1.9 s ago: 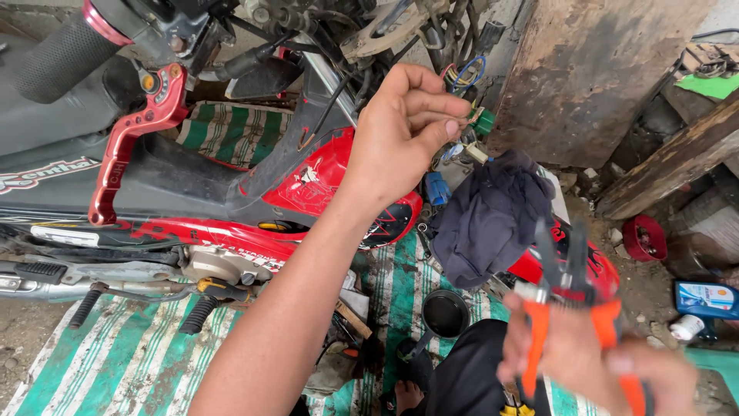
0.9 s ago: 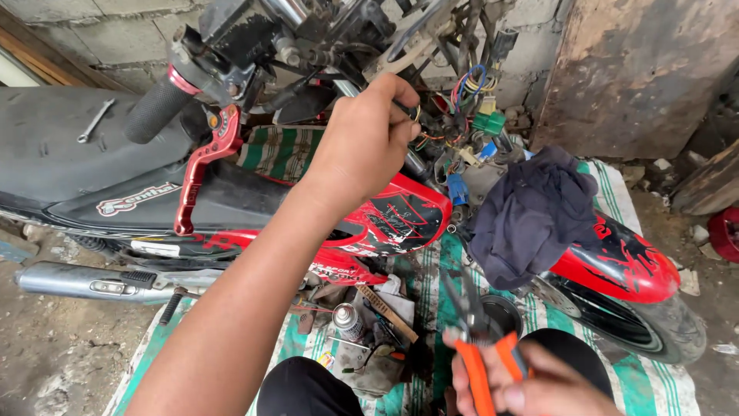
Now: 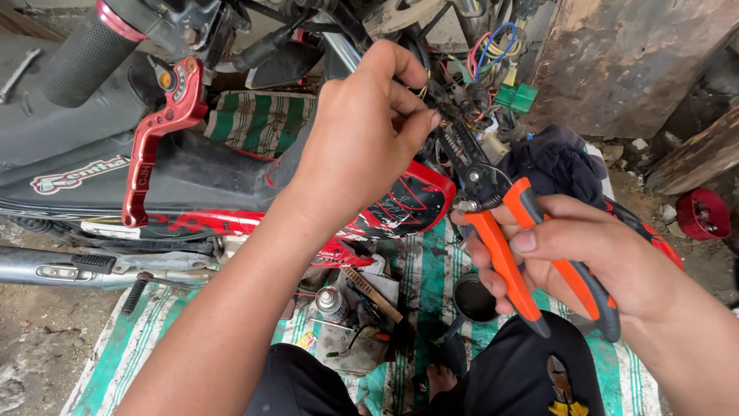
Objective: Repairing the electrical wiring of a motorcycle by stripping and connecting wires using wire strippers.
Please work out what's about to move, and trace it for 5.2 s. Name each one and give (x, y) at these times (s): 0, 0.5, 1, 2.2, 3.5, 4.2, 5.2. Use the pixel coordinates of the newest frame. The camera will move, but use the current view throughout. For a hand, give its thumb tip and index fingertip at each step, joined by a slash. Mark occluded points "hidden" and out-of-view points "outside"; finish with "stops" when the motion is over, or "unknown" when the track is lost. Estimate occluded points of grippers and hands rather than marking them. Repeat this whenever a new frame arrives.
orange-handled wire strippers: (494, 206) (494, 203) (499, 199) (520, 201) (506, 202) (504, 201) (479, 224)
thin yellow and black wire: (424, 94) (423, 94) (439, 97) (465, 102) hidden hidden (448, 113)
left hand: (429, 119)/(413, 88) (428, 121)/(416, 88) (430, 117)/(426, 79) (446, 118)/(442, 120) (439, 105)/(431, 112) (441, 99)/(429, 105) (421, 103)/(420, 113)
right hand: (518, 239)/(473, 240) (521, 239)/(482, 236) (523, 239)/(479, 233) (544, 240)/(482, 233) (530, 249)/(461, 230) (527, 242)/(447, 226) (504, 280)/(424, 242)

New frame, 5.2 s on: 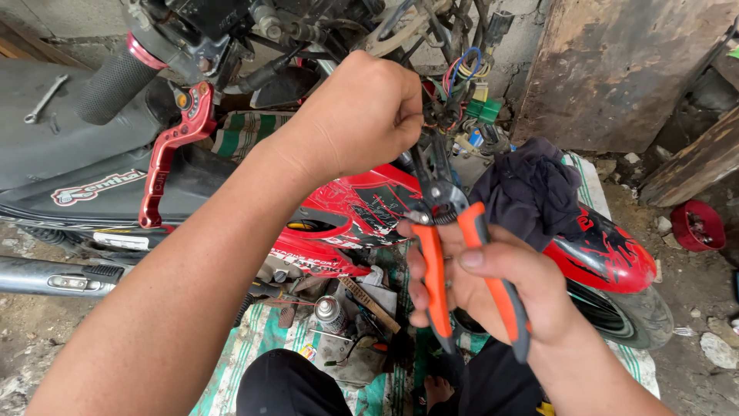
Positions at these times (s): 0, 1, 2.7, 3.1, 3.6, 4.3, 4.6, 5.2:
orange-handled wire strippers: (445, 217) (464, 197) (531, 350) (592, 209) (577, 144) (546, 153) (542, 153) (540, 152)
thin yellow and black wire: (427, 126) hidden (403, 93) stops
harness wire with bare metal tip: hidden hidden (465, 109) (467, 99) (471, 98) (480, 104) stops
left hand: (400, 117)/(398, 126) (404, 121)/(403, 126) (458, 121)/(464, 112) (462, 111)/(471, 105) (463, 110)/(471, 104) (467, 114)/(472, 110) stops
right hand: (464, 263)/(400, 235) (484, 231)/(426, 226) (532, 351)/(506, 327) (583, 243)/(586, 172) (588, 178)/(576, 106) (567, 192)/(549, 126) (563, 189)/(548, 122) (558, 186)/(547, 117)

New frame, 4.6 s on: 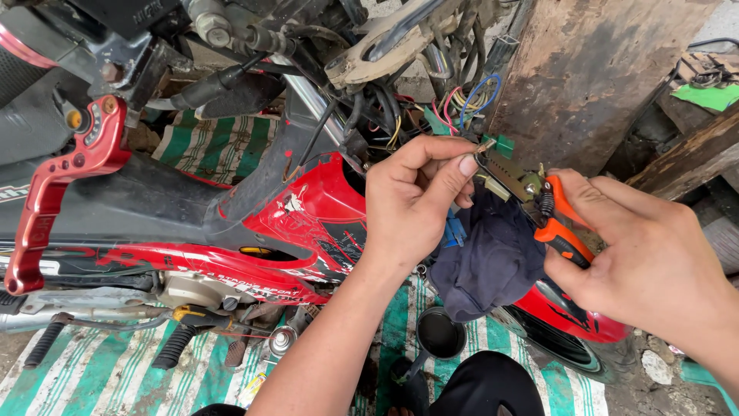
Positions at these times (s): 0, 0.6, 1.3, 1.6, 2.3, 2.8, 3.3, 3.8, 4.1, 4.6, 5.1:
orange-handled wire strippers: (545, 205) (543, 204) (545, 204) (550, 195) (555, 157) (565, 151) (567, 151) (567, 154) (567, 155) (564, 163) (555, 180)
harness wire with bare metal tip: (485, 147) (483, 145) (484, 146) (478, 147) (478, 162) (486, 165) (491, 167) (492, 167) (492, 164) (491, 159) (495, 157)
left hand: (470, 160)/(473, 153) (468, 160)/(470, 152) (469, 161)/(470, 153) (465, 158)/(473, 151) (463, 169)/(471, 167) (472, 174)/(478, 174) (474, 174)/(480, 169) (478, 175)/(480, 171) (478, 173)/(479, 174) (478, 172)/(476, 173) (477, 168)/(478, 160)
right hand: (566, 247)/(554, 172) (561, 244)/(555, 167) (566, 242)/(565, 167) (568, 239)/(554, 151) (577, 164)/(548, 108) (594, 147)/(563, 90) (599, 146)/(564, 90) (590, 156)/(566, 99) (591, 160)/(567, 103) (591, 173)/(564, 112) (573, 207)/(552, 135)

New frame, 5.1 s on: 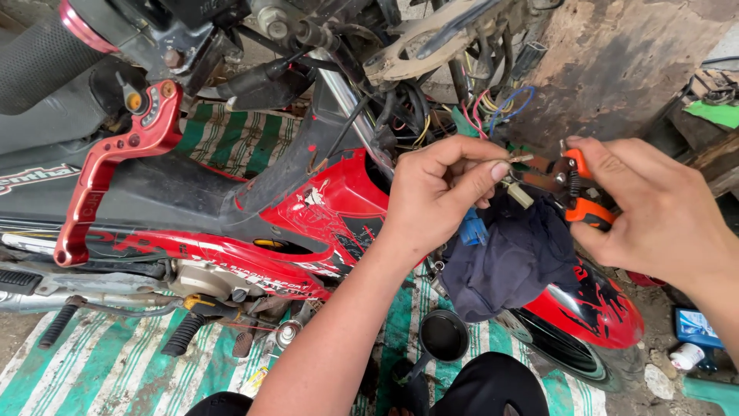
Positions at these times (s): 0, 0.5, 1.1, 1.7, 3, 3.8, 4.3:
orange-handled wire strippers: (574, 185) (563, 199) (569, 201) (547, 213) (564, 210) (555, 200) (559, 197)
harness wire with bare metal tip: (518, 158) (514, 156) (523, 147) (527, 142) (504, 137) stops
left hand: (502, 168)/(504, 161) (499, 167)/(499, 161) (507, 161)/(510, 151) (597, 251)/(544, 187) (498, 157)/(505, 142) (512, 168)/(513, 136) (502, 156)/(510, 138)
right hand: (591, 212)/(574, 141) (576, 228)/(563, 163) (581, 236)/(565, 175) (542, 259)/(533, 212) (568, 252)/(558, 185) (568, 241)/(556, 178) (569, 241)/(550, 175)

